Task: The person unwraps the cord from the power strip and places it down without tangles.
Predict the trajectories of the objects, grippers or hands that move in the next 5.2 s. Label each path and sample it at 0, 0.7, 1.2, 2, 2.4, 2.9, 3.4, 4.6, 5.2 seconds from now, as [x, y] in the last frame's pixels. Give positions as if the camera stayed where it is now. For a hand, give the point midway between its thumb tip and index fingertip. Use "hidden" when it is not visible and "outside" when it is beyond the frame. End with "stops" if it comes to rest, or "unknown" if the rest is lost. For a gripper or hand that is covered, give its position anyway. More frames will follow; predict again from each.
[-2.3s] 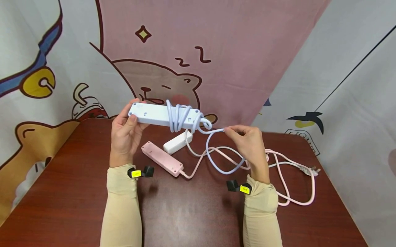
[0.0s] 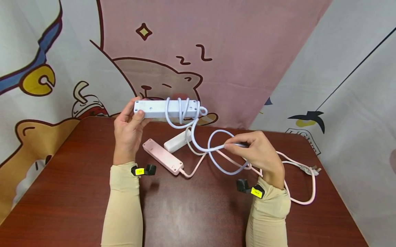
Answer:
light blue power strip with cord: [167, 109] [170, 114] [175, 122] [160, 111] [157, 105] [162, 107] [165, 107] [161, 104] [167, 110]
left hand: [146, 103] [151, 106] [156, 110] [135, 103] [133, 101] [139, 102] [142, 102] [139, 101] [148, 104]
right hand: [230, 147] [244, 130] [259, 116] [259, 125] [263, 141] [257, 146] [235, 137] [209, 134] [219, 125]

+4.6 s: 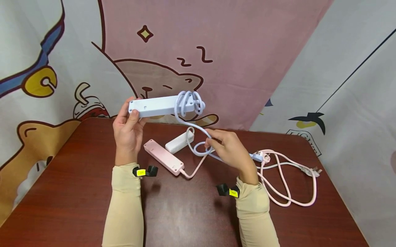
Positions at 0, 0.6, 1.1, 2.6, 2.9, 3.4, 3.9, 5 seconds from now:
light blue power strip with cord: [162, 106] [168, 111] [170, 118] [159, 114] [157, 105] [157, 103] [161, 105] [165, 118]
left hand: [140, 102] [149, 105] [151, 106] [138, 104] [132, 102] [135, 101] [139, 102] [143, 103]
right hand: [209, 136] [220, 127] [232, 117] [221, 130] [218, 138] [214, 147] [215, 147] [241, 119]

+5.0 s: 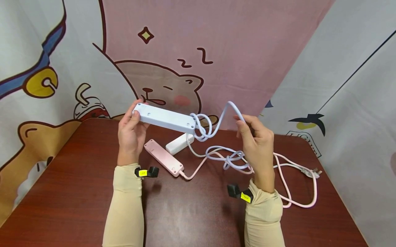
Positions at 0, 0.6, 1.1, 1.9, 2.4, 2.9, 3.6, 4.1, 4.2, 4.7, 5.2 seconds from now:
light blue power strip with cord: [165, 119] [173, 119] [168, 132] [152, 116] [149, 113] [153, 113] [152, 112] [151, 110] [151, 110] [155, 113] [144, 113]
left hand: [144, 103] [160, 111] [151, 108] [129, 104] [125, 104] [129, 104] [128, 103] [126, 103] [126, 102] [131, 103] [119, 105]
right hand: [241, 120] [234, 122] [253, 113] [250, 127] [247, 145] [232, 139] [209, 145] [214, 145] [216, 144] [235, 123] [259, 121]

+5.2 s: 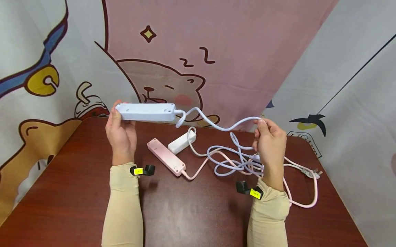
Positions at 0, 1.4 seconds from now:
light blue power strip with cord: [146, 112] [153, 129]
left hand: [120, 103] [136, 128]
right hand: [261, 121] [244, 141]

